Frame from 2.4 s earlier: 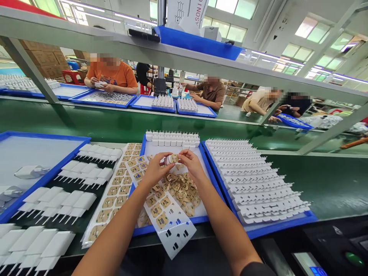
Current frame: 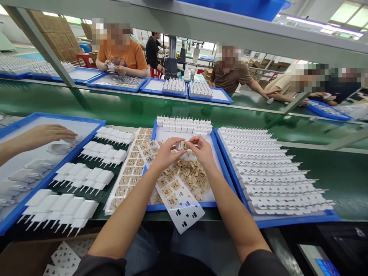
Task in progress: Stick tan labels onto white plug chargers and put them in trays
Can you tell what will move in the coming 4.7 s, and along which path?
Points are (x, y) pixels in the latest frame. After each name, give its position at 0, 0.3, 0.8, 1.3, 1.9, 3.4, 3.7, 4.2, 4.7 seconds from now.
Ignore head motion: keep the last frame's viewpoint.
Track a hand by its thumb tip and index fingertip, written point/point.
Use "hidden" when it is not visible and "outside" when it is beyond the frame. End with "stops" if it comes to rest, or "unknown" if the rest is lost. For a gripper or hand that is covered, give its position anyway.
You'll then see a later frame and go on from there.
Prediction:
tan label: (183, 145) (183, 146) (181, 142) (183, 145) hidden (184, 148) (181, 147) (197, 147) (191, 151)
left hand: (186, 151)/(185, 140) (186, 151)/(185, 141) (184, 147)/(181, 137) (181, 143)/(183, 138) (185, 148)/(189, 139) (185, 154)/(186, 141) (185, 151)/(183, 142) (178, 145)/(174, 139) (179, 145)/(175, 137)
right hand: (188, 142)/(190, 142) (187, 143)/(188, 143) (185, 143)/(184, 139) (182, 146)/(182, 142) (187, 144)/(189, 143) (189, 142)/(187, 142) (188, 144)/(187, 144) (199, 146)/(196, 146) (194, 146)/(191, 145)

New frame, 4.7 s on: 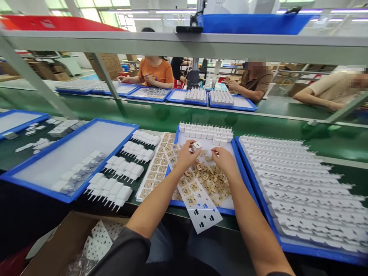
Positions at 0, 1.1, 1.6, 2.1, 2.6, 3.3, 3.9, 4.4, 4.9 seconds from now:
white plug charger: (195, 147) hidden hidden (106, 149) stops
white sheet of tan labels: (190, 187) (190, 187) (190, 187) (191, 190) (190, 189) (179, 178) (183, 166) (179, 163) (182, 163)
left hand: (199, 150)/(196, 143) (108, 141)/(95, 139) (123, 140)/(113, 135) (192, 195)/(193, 179) (192, 212)/(187, 195) (179, 197)/(174, 186) (184, 177)/(180, 168) (184, 178)/(178, 164) (186, 177)/(181, 163)
right hand: (213, 152)/(210, 151) (204, 157)/(201, 156) (198, 162)/(195, 162) (190, 171)/(189, 170) (192, 169)/(190, 171) (192, 168)/(188, 168) (195, 161)/(189, 160) (187, 167)/(183, 165) (187, 167)/(185, 167)

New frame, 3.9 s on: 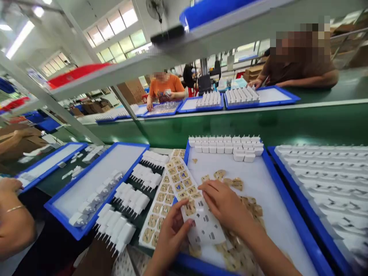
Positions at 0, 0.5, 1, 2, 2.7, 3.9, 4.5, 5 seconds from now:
white plug charger: hidden hidden hidden (190, 148) (196, 147) (201, 178) (208, 184) (206, 185)
white sheet of tan labels: (191, 199) (186, 194) (189, 195) (196, 203) stops
tan label: hidden hidden (192, 204) (209, 187) (212, 180) stops
left hand: (190, 219)/(188, 201) (190, 221)/(185, 196) (192, 222)/(188, 194) (188, 220)/(185, 204) (200, 152)/(201, 144) (210, 183)/(207, 169) (213, 188)/(211, 172) (214, 188)/(211, 173)
right hand: (206, 193)/(198, 190) (194, 203)/(190, 198) (195, 202)/(193, 202) (208, 183)/(209, 183) (214, 177)/(215, 177) (219, 179)/(221, 178) stops

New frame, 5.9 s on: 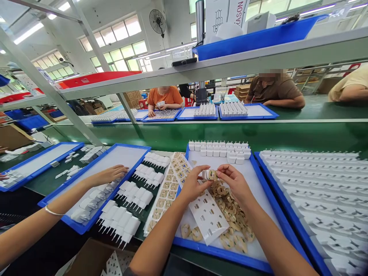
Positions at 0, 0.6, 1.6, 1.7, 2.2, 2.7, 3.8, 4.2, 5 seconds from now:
white plug charger: (207, 176) (208, 176) (210, 176) (211, 176) (210, 175) (210, 176) (215, 179) (214, 180) (211, 177)
right hand: (216, 172)/(218, 171) (217, 172)/(218, 170) (217, 172)/(218, 170) (218, 173)/(218, 170) (217, 173)/(218, 170) (216, 173)/(217, 170) (212, 177)/(212, 173) (217, 175)/(212, 174) (211, 180)/(208, 168)

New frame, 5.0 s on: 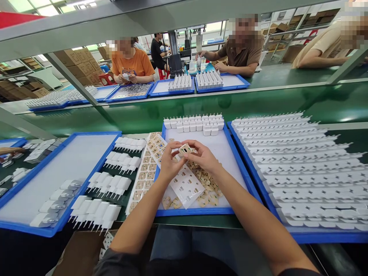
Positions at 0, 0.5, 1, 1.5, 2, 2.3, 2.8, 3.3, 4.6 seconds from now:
white plug charger: (183, 151) (183, 152) (185, 152) (188, 155) (189, 156) (187, 155) (183, 150) (174, 145) (74, 175)
tan label: (185, 150) (185, 151) (186, 150) (190, 154) (191, 155) (188, 153) (198, 147) (197, 148) hidden
left hand: (188, 155)/(182, 148) (189, 156)/(182, 148) (188, 156)/(182, 148) (189, 158)/(188, 151) (189, 158)/(189, 151) (189, 158)/(188, 150) (187, 151)/(181, 145) (182, 148)/(176, 138) unknown
right hand: (185, 154)/(182, 143) (187, 152)/(182, 143) (191, 151)/(183, 143) (192, 150)/(188, 148) (193, 148)/(188, 149) (192, 147)/(190, 146) (202, 139)/(201, 141) (198, 146)/(198, 146) (184, 160)/(181, 157)

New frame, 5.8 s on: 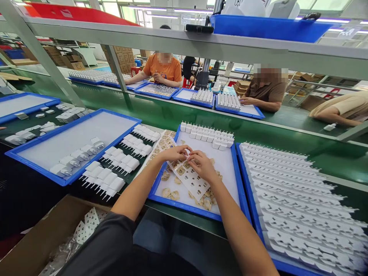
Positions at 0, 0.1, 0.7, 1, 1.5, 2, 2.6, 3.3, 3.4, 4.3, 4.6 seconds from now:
white plug charger: (183, 127) (183, 127) (186, 128) (188, 131) (197, 150) (196, 152) (196, 155) stops
tan label: hidden (188, 160) (203, 152) (203, 153) (204, 156) (202, 157) (199, 155) stops
left hand: (186, 159)/(192, 153) (185, 159)/(191, 153) (194, 136)/(195, 127) (197, 136)/(194, 131) (195, 148)/(192, 146) (196, 158)/(196, 147) (199, 162)/(199, 150) stops
right hand: (190, 162)/(187, 162) (192, 159)/(191, 159) (205, 149)/(205, 150) (205, 149)/(205, 150) (208, 154)/(208, 153) (204, 155)/(205, 155) (203, 152)/(204, 152) (203, 152)/(204, 152) (203, 151)/(204, 152) stops

